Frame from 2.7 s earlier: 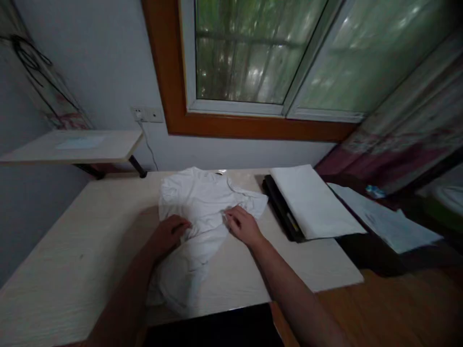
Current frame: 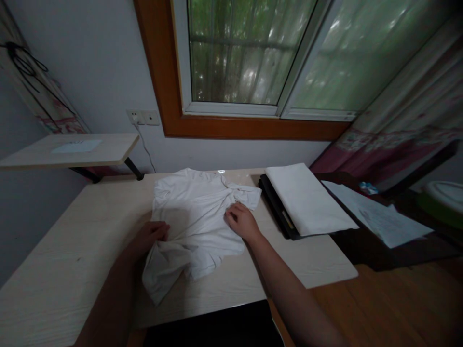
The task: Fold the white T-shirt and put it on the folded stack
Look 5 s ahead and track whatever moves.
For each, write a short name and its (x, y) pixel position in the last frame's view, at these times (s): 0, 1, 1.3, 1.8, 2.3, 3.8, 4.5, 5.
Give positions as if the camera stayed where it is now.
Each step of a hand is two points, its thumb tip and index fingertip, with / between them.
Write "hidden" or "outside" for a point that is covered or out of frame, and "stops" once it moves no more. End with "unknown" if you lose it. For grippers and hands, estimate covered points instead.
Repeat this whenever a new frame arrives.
white T-shirt: (199, 224) (200, 232) (200, 244) (201, 245) (201, 246) (206, 246) (197, 245) (198, 245)
left hand: (169, 225)/(162, 240) (177, 219)/(179, 212) (173, 228)/(169, 237) (187, 221)/(189, 211) (165, 222)/(165, 212) (173, 235)/(168, 237) (125, 202)/(125, 199) (183, 211)/(181, 203)
right hand: (229, 214)/(226, 216) (227, 215)/(228, 217) (237, 224)/(247, 231) (214, 216)/(210, 207) (225, 214)/(223, 203) (228, 214)/(225, 205) (223, 219)/(219, 208) (214, 217)/(211, 205)

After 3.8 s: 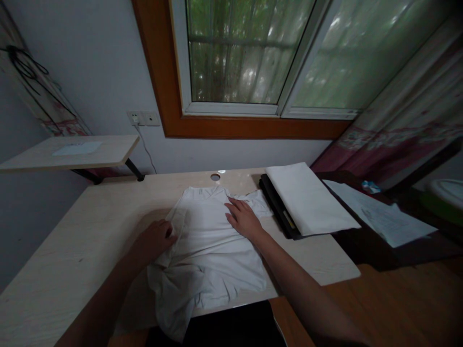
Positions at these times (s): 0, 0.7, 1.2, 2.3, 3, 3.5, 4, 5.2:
white T-shirt: (207, 247) (198, 246) (199, 246) (199, 239) (200, 234) (200, 233) (201, 233) (201, 225)
left hand: (174, 236)/(169, 237) (126, 203)/(126, 200) (184, 212)/(182, 204) (178, 201)/(175, 191) (181, 195)/(176, 185) (180, 194)/(176, 184) (173, 193)/(172, 193) (170, 209)/(166, 199)
right hand: (229, 215)/(226, 205) (223, 219)/(219, 208) (215, 217)/(212, 206) (224, 195)/(225, 186) (224, 189)/(225, 180) (224, 189)/(225, 180) (229, 186)/(230, 188) (230, 204)/(230, 196)

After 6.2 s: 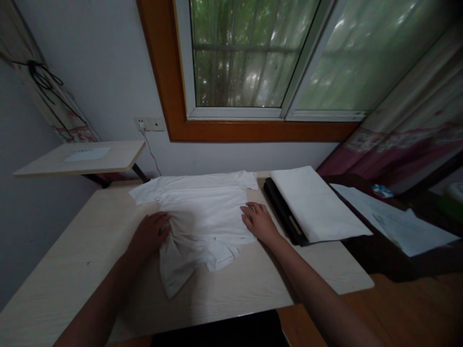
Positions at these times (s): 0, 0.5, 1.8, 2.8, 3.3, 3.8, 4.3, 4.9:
white T-shirt: (204, 218) (204, 213) (202, 236) (203, 221) (203, 223) (203, 229) (207, 245) (206, 246)
left hand: (168, 226)/(170, 218) (188, 235)/(191, 230) (180, 266)/(180, 276) (177, 226)/(181, 215) (172, 231)/(177, 219) (172, 250)/(184, 247) (174, 260)/(180, 260) (165, 240)/(166, 221)
right hand: (245, 216)/(241, 209) (236, 217)/(230, 212) (232, 240)/(232, 245) (227, 235)/(227, 233) (260, 250)/(260, 247) (235, 222)/(233, 221) (253, 246)/(243, 224) (240, 224)/(240, 219)

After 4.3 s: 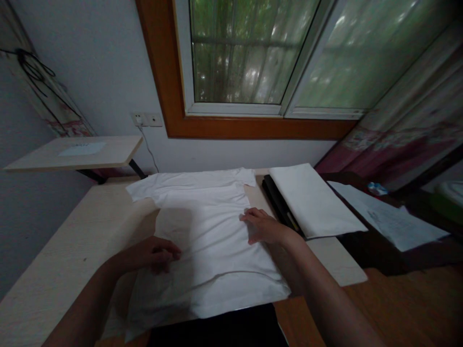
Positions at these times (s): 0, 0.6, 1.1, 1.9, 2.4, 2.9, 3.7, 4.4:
white T-shirt: (205, 241) (204, 242) (203, 243) (203, 243) (203, 244) (203, 249) (195, 252) (195, 257)
left hand: (172, 256)/(178, 256) (163, 236)/(164, 217) (158, 241)/(152, 247) (182, 215)/(180, 205) (176, 225)/(175, 212) (177, 233)/(174, 234) (173, 221)/(171, 210) (179, 218)/(176, 208)
right hand: (251, 242)/(241, 220) (238, 221)/(238, 216) (236, 227)/(234, 215) (225, 204)/(225, 194) (231, 205)/(231, 196) (234, 215)/(237, 212) (212, 218)/(212, 208) (213, 220)/(216, 206)

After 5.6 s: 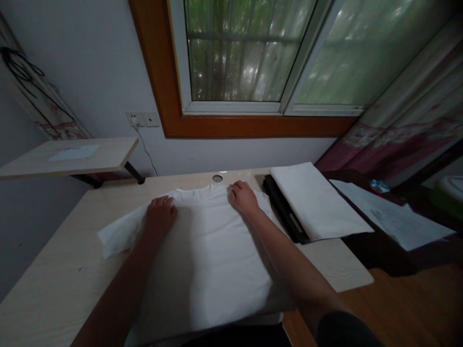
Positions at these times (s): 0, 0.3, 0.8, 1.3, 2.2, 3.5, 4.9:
right hand: (233, 192)/(230, 189) (212, 196)/(210, 190) (223, 198)/(222, 188) (221, 198)/(218, 190) stops

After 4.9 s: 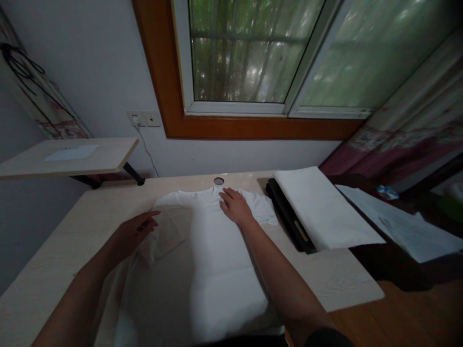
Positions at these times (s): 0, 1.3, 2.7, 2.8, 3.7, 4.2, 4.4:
left hand: (154, 226)/(160, 215) (137, 254)/(141, 235) (138, 253)/(144, 243) (136, 254)/(143, 243) (135, 257)/(148, 246) (134, 257)/(147, 242) (134, 257)/(146, 242)
right hand: (222, 202)/(220, 194) (183, 234)/(189, 228) (154, 261)/(158, 255) (156, 261)/(159, 256) (184, 234)/(180, 223) (166, 241)/(178, 217) (165, 247)/(169, 224)

